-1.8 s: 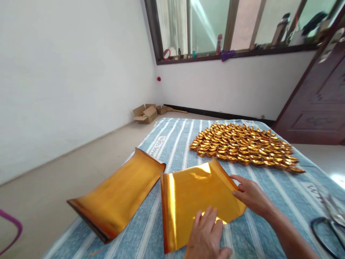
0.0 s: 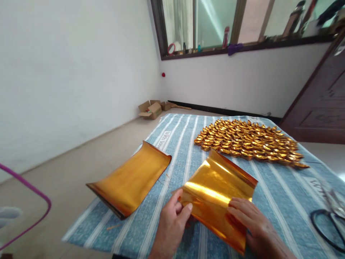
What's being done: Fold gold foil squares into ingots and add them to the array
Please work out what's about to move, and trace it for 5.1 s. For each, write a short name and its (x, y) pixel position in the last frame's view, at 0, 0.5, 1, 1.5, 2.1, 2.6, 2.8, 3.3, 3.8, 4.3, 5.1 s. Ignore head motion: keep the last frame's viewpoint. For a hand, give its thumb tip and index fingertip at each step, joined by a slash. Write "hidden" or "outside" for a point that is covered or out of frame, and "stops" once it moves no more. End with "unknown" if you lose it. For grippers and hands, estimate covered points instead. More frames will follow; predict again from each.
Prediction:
gold foil sheet with white back: (218, 198) (226, 198) (238, 201) (235, 203) (233, 197) (229, 197) stops
left hand: (192, 202)/(186, 189) (181, 198)/(189, 188) (207, 216)/(206, 226) (212, 199)/(211, 197) (204, 187)/(206, 178) (199, 186)/(204, 175) (199, 186)/(205, 185) (226, 202)/(227, 201) (224, 205)/(222, 199) (224, 205)/(222, 198) (227, 205)/(224, 192)
right hand: (235, 219)/(226, 212) (255, 238)/(244, 230) (271, 233)/(266, 237) (258, 202)/(252, 193) (256, 197)/(261, 181) (253, 196)/(254, 183) (252, 196)/(252, 185) (252, 196)/(251, 193) (252, 197)/(252, 193) (252, 197)/(252, 193) (245, 198)/(246, 197)

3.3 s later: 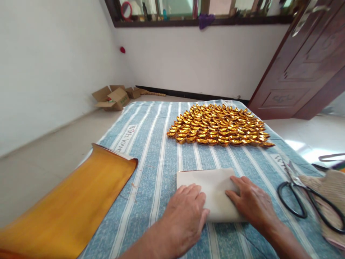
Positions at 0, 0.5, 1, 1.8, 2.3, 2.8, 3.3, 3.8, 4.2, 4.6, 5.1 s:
gold foil sheet with white back: (210, 194) (210, 195) (210, 195) (210, 194) (209, 196) (210, 197) (210, 200) (212, 199) (214, 200) (214, 187) (216, 183)
left hand: (206, 210)/(206, 206) (204, 210)/(202, 202) (204, 210)/(202, 201) (207, 209)/(203, 192) (211, 215)/(203, 191) (211, 225)/(202, 191) (197, 231)/(201, 193) (187, 234)/(201, 195) (187, 232)/(199, 194) (190, 217)/(199, 182) (206, 212)/(208, 185)
right hand: (231, 189)/(230, 184) (230, 190)/(230, 184) (231, 189)/(230, 184) (224, 193)/(225, 190) (212, 207)/(222, 186) (213, 216)/(223, 188) (233, 217)/(230, 191) (248, 216)/(238, 193) (256, 214)/(243, 192) (240, 200)/(236, 180) (286, 182)/(289, 178)

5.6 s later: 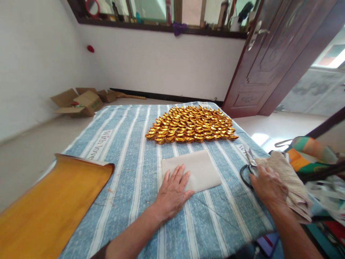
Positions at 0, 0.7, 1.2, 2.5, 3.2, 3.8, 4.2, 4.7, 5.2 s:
black-handled scissors: (252, 165) (252, 168) (223, 179) (249, 181) (240, 181) (237, 181) stops
left hand: (192, 191)/(190, 174) (192, 189)/(188, 174) (229, 199)/(230, 206) (204, 188)/(203, 173) stops
right hand: (253, 172)/(257, 170) (255, 178)/(254, 180) (232, 196)/(226, 192) (251, 186)/(249, 184) (242, 184)/(238, 185) (239, 186)/(241, 189) (238, 192)/(235, 180) (239, 191)/(235, 182) (241, 192)/(236, 183)

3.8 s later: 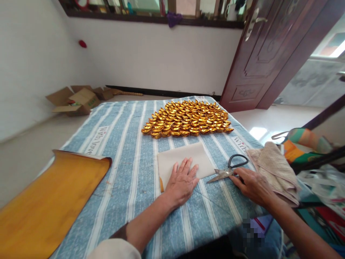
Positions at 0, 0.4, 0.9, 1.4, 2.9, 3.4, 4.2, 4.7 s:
black-handled scissors: (230, 172) (228, 172) (228, 173) (230, 174) (226, 175) (228, 180) (220, 178) (220, 179)
right hand: (231, 176)/(234, 179) (231, 181)/(228, 171) (232, 180)/(228, 172) (233, 181)/(229, 173) (232, 182)/(225, 174) (235, 187)/(226, 178) (226, 184)/(219, 177) (226, 187)/(219, 180)

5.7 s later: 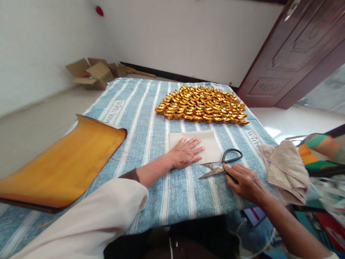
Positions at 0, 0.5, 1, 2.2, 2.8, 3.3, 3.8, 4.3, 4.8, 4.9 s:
black-handled scissors: (223, 168) (217, 166) (213, 165) (207, 169) (205, 171) (201, 171) (198, 171) (230, 160) (250, 146) (249, 146)
right hand: (228, 174)/(223, 167) (224, 173)/(217, 166) (219, 172)/(213, 166) (213, 176)/(207, 169) (211, 177)/(206, 170) (206, 177)/(202, 171) (203, 178)/(198, 173) (235, 169)/(232, 160) (242, 146)/(246, 148) (241, 147)/(245, 149)

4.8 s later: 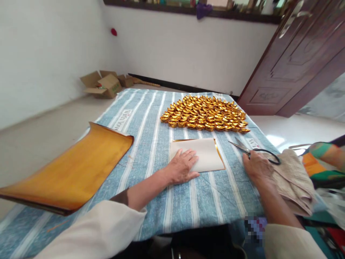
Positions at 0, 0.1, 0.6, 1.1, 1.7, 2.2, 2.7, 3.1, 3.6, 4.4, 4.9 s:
gold foil sheet with white back: (197, 155) (197, 155) (189, 146) (174, 128) (115, 134) (106, 143) (126, 141) (186, 163) (201, 175) (204, 158) (203, 160)
gold foil half sheet: hidden hidden (200, 158) (182, 155) (165, 159) (163, 160) (158, 173) (145, 159) stops
left hand: (198, 176)/(198, 160) (196, 174)/(197, 161) (185, 155)/(186, 159) (151, 130)/(154, 126) (104, 133)/(107, 131) (81, 137)/(89, 136) (137, 131)/(145, 135) (186, 157)/(187, 159) (186, 169)/(188, 155) (188, 165)/(189, 151) (208, 191)/(209, 168)
right hand: (245, 154)/(249, 156) (244, 154)/(248, 157) (223, 160)/(221, 153) (200, 165)/(196, 167) (180, 174)/(180, 182) (176, 179)/(175, 189) (170, 176)/(173, 179) (214, 176)/(203, 168) (218, 179)/(211, 182) (217, 161)/(219, 151) (214, 161)/(218, 149)

